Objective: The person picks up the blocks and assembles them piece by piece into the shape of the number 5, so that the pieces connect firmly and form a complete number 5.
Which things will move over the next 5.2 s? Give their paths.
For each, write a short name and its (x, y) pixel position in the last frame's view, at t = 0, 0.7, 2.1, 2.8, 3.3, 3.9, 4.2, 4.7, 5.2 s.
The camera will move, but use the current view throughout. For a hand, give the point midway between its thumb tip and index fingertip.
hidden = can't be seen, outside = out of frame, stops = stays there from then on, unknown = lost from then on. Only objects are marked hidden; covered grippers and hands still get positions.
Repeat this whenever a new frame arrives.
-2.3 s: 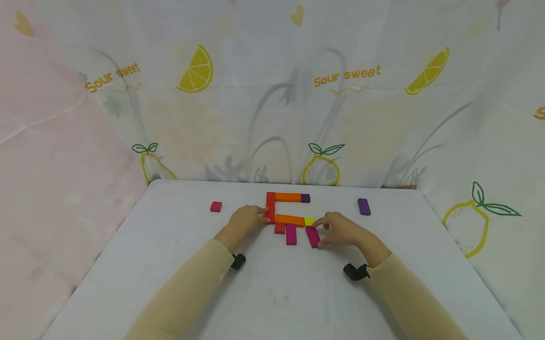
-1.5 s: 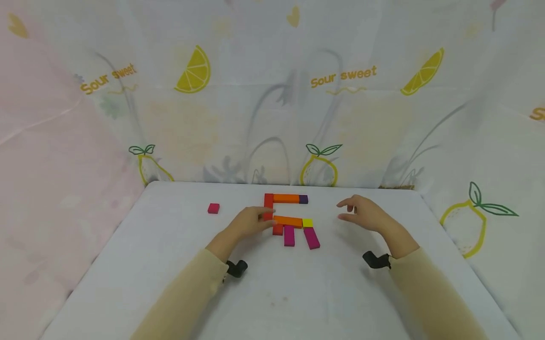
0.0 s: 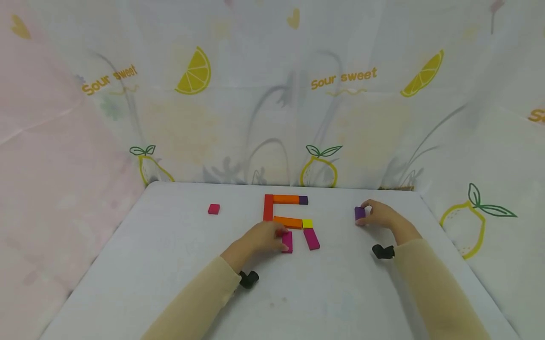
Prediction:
magenta rectangular block: (287, 243) (278, 254) (276, 259) (281, 265) (285, 268) stops
purple rectangular block: (360, 215) (348, 236) (322, 259) (313, 262) (309, 261) stops
left hand: (283, 242) (274, 255) (274, 264) (271, 266) (276, 270) stops
right hand: (355, 217) (343, 238) (319, 264) (312, 267) (308, 266) stops

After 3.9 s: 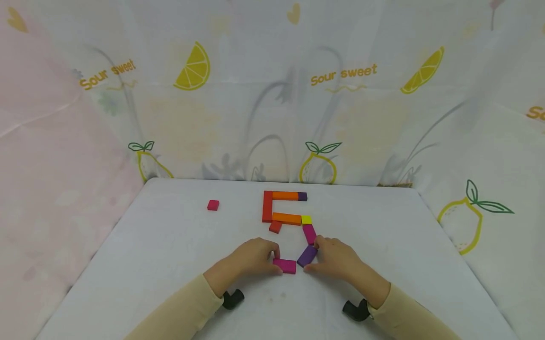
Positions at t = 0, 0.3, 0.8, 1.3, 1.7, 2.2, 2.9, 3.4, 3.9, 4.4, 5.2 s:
red-orange square block: (275, 227) (275, 227) (275, 227) (275, 227) (275, 227) (275, 227) (275, 227) (275, 227) (276, 226) (274, 229) (263, 243)
left hand: (276, 269) (276, 269) (276, 268) (276, 268) (276, 268) (276, 268) (276, 260) (273, 238) (272, 227) (272, 229) (259, 245)
right hand: (306, 263) (306, 262) (305, 262) (306, 262) (306, 262) (306, 262) (303, 257) (292, 262) (287, 267) stops

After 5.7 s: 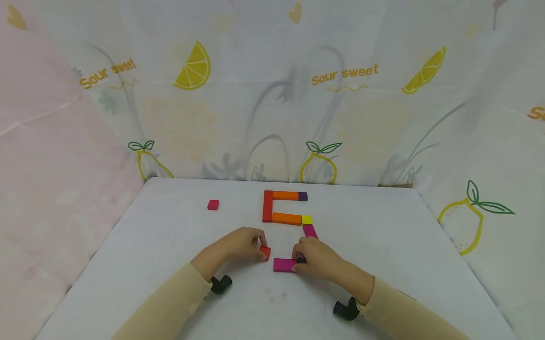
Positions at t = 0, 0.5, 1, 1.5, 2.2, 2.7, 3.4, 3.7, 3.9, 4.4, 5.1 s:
left hand: (261, 254) (262, 261) (263, 264) (264, 264) (264, 264) (264, 262) (236, 223) (221, 208) (214, 204) (209, 204) (210, 205)

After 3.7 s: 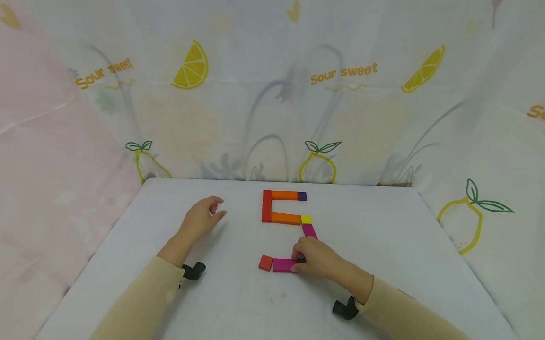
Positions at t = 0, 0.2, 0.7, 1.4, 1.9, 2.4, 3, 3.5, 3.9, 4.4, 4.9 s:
pink square block: (215, 206) (215, 206) (212, 204) (213, 205) (221, 216) (235, 232) (246, 246) (250, 252) (253, 255) stops
left hand: (219, 208) (213, 204) (208, 204) (209, 205) (217, 217) (231, 234) (243, 248) (248, 254) (251, 257) stops

